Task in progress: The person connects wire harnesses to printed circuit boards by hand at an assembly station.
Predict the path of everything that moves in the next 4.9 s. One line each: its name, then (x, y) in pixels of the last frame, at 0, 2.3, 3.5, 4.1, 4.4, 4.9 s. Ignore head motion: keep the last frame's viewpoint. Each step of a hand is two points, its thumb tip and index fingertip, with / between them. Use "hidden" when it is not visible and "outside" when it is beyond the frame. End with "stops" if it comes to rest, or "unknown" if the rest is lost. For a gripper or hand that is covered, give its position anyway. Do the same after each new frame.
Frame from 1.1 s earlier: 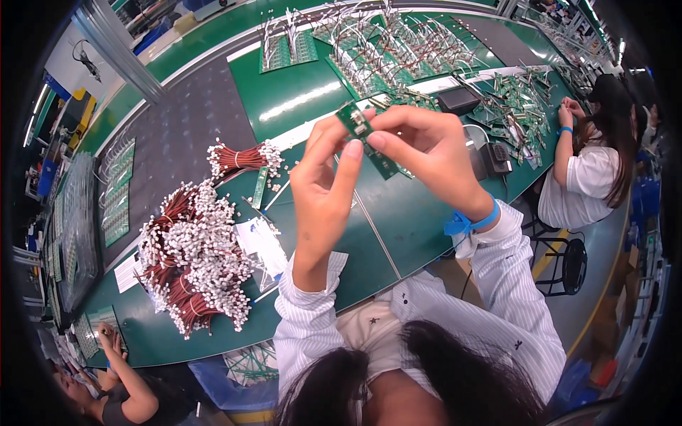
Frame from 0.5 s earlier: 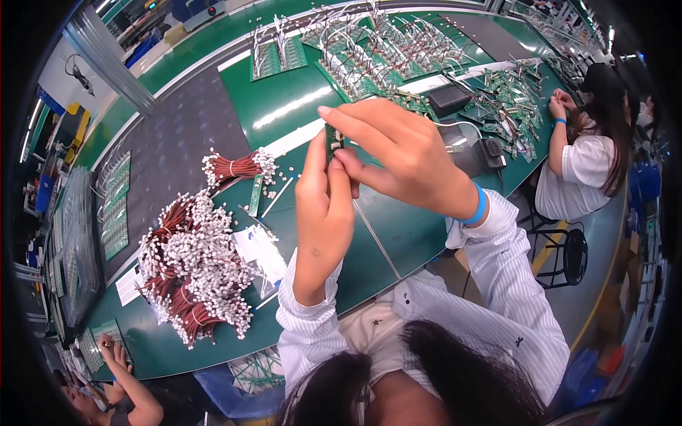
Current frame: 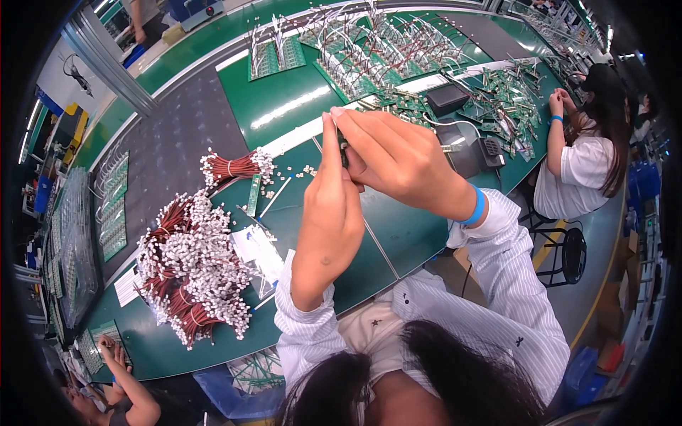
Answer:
large green circuit board panel with wires: (357, 70) (357, 70) (357, 70) (357, 70) (357, 70) (348, 44)
small green circuit board strip: (343, 152) (161, 219) (328, 188) stops
left hand: (341, 170)/(331, 119) (150, 214)/(143, 181) (327, 197)/(323, 183) (334, 194)/(331, 183) stops
right hand: (365, 143)/(346, 115) (386, 161)/(388, 157) (382, 100)/(380, 100) (397, 87)/(398, 84) (390, 86)/(397, 82) (385, 72)/(393, 76)

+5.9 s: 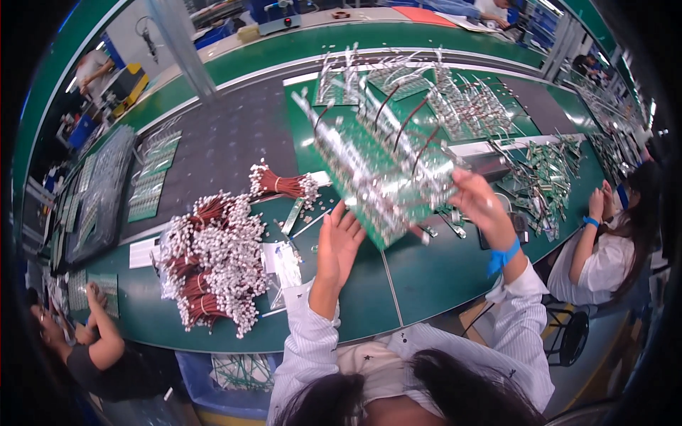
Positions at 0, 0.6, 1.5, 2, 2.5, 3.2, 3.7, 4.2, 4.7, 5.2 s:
large green circuit board panel with wires: (384, 176) (360, 254) (366, 263) (373, 256) (368, 245) (358, 238) (356, 256) (268, 267) (300, 247) (290, 235)
half circuit board panel with wires: hidden hidden hidden hidden hidden hidden hidden (445, 193) (376, 126) (372, 130)
left hand: (331, 217)/(349, 198) (299, 258)/(329, 238) (305, 258)/(329, 251) (358, 278)/(353, 252) (354, 267)/(348, 246) (340, 260)/(332, 248) (338, 270)/(334, 244) (271, 280)/(264, 263) (279, 267)/(283, 256) (277, 269)/(280, 247)
right hand: (461, 177)/(450, 173) (409, 221)/(400, 234) (414, 234)/(402, 236) (406, 253)/(396, 232) (401, 247)/(393, 239) (389, 245)/(384, 237) (401, 240)/(387, 234) (455, 199)/(439, 190) (381, 129)/(381, 127) (366, 221)/(346, 226)

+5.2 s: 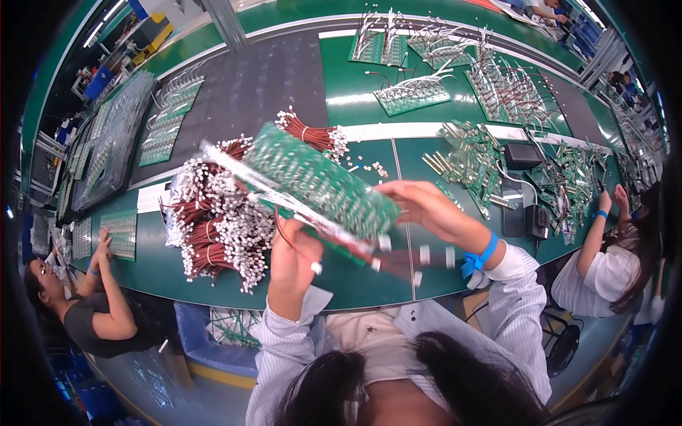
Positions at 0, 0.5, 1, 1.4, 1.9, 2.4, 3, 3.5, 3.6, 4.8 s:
large green circuit board panel with wires: (318, 186) (383, 265) (390, 255) (353, 265) (272, 275) (258, 275) (273, 277) (262, 284) (267, 279) (325, 232)
bundle of red wires with white plugs: (311, 134) (311, 134) (311, 134) (311, 134) (301, 129) (290, 169) stops
small green circuit board strip: (379, 192) (379, 192) (379, 192) (379, 192) (379, 192) (373, 194) (366, 195) (332, 212) (339, 202) hidden
green and white circuit board strip: (354, 209) (354, 209) (354, 209) (354, 209) (354, 209) (354, 209) (354, 209) (334, 234) (350, 246) (350, 246)
thin white ribbon cable: (338, 179) (338, 179) (338, 179) (338, 179) (338, 179) (338, 179) (338, 179) (323, 208) (329, 204) hidden
left hand: (298, 222)/(303, 199) (358, 263)/(364, 238) (345, 288)/(340, 259) (309, 294)/(304, 268) (245, 311)/(241, 294) (230, 310)/(228, 291) (241, 309)/(241, 291) (237, 315)/(240, 296) (238, 314)/(241, 296) (272, 263)/(269, 247)
right hand: (400, 183)/(377, 186) (418, 223)/(410, 230) (446, 242)/(432, 234) (427, 225)/(406, 211) (315, 143)/(318, 128) (300, 177)/(312, 177) (369, 188)/(375, 160) (320, 181)/(319, 157) (331, 167)/(333, 147) (375, 194)/(354, 188)

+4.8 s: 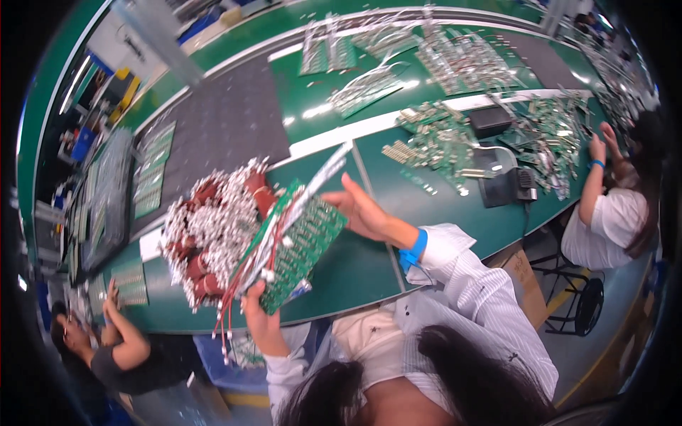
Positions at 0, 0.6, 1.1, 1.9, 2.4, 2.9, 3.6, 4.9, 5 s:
large green circuit board panel with wires: (298, 247) (328, 244) (311, 246) (303, 250) (317, 268) (295, 272) (343, 270) (321, 252) (330, 245)
circuit board section with wires: hidden hidden (386, 210) (365, 198) stops
circuit board section with wires: hidden hidden hidden hidden hidden (400, 213) (415, 234) stops
left hand: (260, 285)/(256, 271) (295, 279)/(291, 268) (312, 266)/(307, 255) (347, 208)/(350, 200) (319, 270)/(310, 259) (302, 260)/(306, 248) (333, 260)/(361, 240) (341, 259)/(349, 247) (344, 258)/(356, 249)
right hand: (332, 202)/(313, 200) (366, 248)/(362, 238) (380, 224)/(372, 212) (356, 275)/(346, 269) (344, 281)/(342, 259) (403, 239)/(399, 224) (382, 286)/(375, 281) (370, 261)/(367, 258) (361, 268)/(361, 272)

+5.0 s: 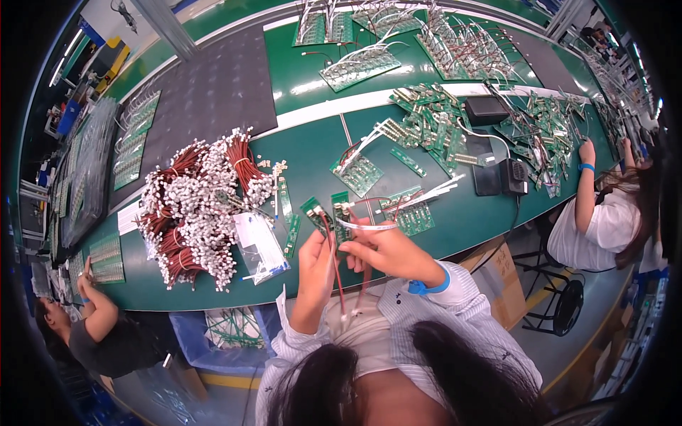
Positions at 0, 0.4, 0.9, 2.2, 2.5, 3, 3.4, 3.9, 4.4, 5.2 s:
large green circuit board panel with wires: (318, 217) (288, 181) (308, 117) hidden hidden hidden hidden hidden hidden hidden
circuit board section with wires: (357, 171) (357, 171) (357, 171) (328, 208) (339, 225) (365, 213) (399, 198) (399, 178) (378, 206) (339, 249)
left hand: (332, 232)/(344, 224) (297, 187)/(310, 183) (310, 124)/(293, 119) (318, 226)/(301, 196) (324, 241)/(324, 228) (319, 222)/(317, 208) (321, 144)/(310, 140) (339, 150)/(341, 141) (364, 221)/(367, 203) (325, 237)/(329, 223)
right hand: (349, 244)/(349, 248) (351, 269)/(355, 254) (368, 282)/(371, 270) (344, 223)/(338, 210) (349, 239)/(341, 213) (353, 228)/(353, 205) (393, 220)/(387, 201) (397, 207)/(389, 187) (380, 221)/(373, 211) (350, 235)/(343, 220)

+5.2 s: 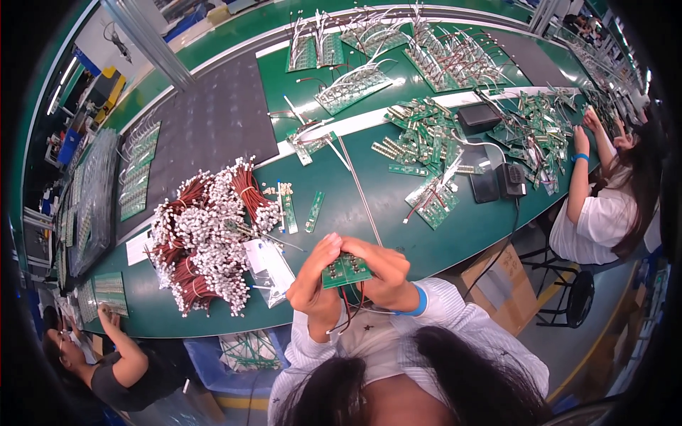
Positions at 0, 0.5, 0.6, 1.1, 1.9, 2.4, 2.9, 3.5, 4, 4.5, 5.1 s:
circuit board section with wires: (346, 271) (337, 268) (342, 246) (348, 128) (341, 139) stops
circuit board section with wires: (433, 202) (433, 202) (433, 202) (433, 202) (433, 202) (410, 220) (389, 235) (369, 257) (292, 259) (296, 258) (300, 275)
left hand: (333, 259)/(335, 247) (326, 261)/(326, 246) (312, 250)/(309, 235) (291, 160)/(279, 157) (311, 214)/(318, 205) (403, 230)/(398, 218) (391, 248)/(390, 232) (374, 275)/(377, 247) (310, 255)/(322, 256) (335, 270)/(321, 245) (334, 289)/(330, 272)
right hand: (356, 255)/(348, 242) (350, 253)/(339, 239) (344, 239)/(337, 224) (347, 140)/(353, 142) (416, 263)/(416, 257) (426, 228)/(434, 214) (408, 238)/(400, 245) (395, 248)/(375, 274) (358, 209)/(355, 232) (337, 259)/(348, 270) (367, 247)/(378, 281)

